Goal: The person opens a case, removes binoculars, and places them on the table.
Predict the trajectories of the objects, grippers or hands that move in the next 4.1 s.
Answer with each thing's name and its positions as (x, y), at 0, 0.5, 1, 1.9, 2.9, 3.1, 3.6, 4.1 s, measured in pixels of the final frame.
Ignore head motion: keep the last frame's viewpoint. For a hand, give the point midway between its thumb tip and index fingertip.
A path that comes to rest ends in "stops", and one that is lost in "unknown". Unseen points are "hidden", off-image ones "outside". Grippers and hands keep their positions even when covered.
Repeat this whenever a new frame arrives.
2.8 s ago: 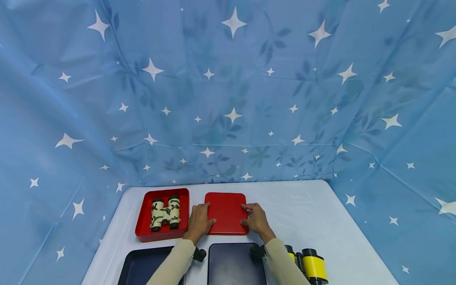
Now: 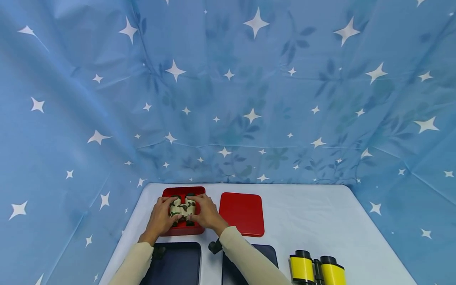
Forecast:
camouflage binoculars: (182, 210) (183, 209) (182, 209) (182, 207) (192, 197) (195, 195) (206, 193) (219, 192)
left hand: (181, 207) (183, 208) (182, 211) (180, 208) (190, 199) (194, 198) (205, 194) (219, 193)
right hand: (190, 208) (187, 208) (188, 208) (187, 208) (198, 198) (202, 197) (213, 194) (226, 193)

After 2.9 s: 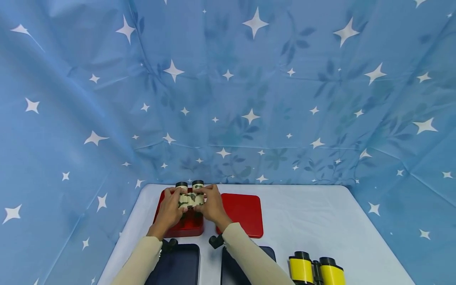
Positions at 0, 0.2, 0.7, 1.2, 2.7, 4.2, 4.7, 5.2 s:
camouflage binoculars: (190, 198) (194, 196) (204, 194) (218, 193) (259, 202) (281, 212) (284, 214) (287, 215)
left hand: (189, 201) (192, 199) (204, 195) (218, 195) (258, 203) (281, 213) (285, 215) (287, 216)
right hand: (197, 199) (200, 198) (211, 195) (225, 194) (266, 205) (290, 216) (294, 217) (296, 219)

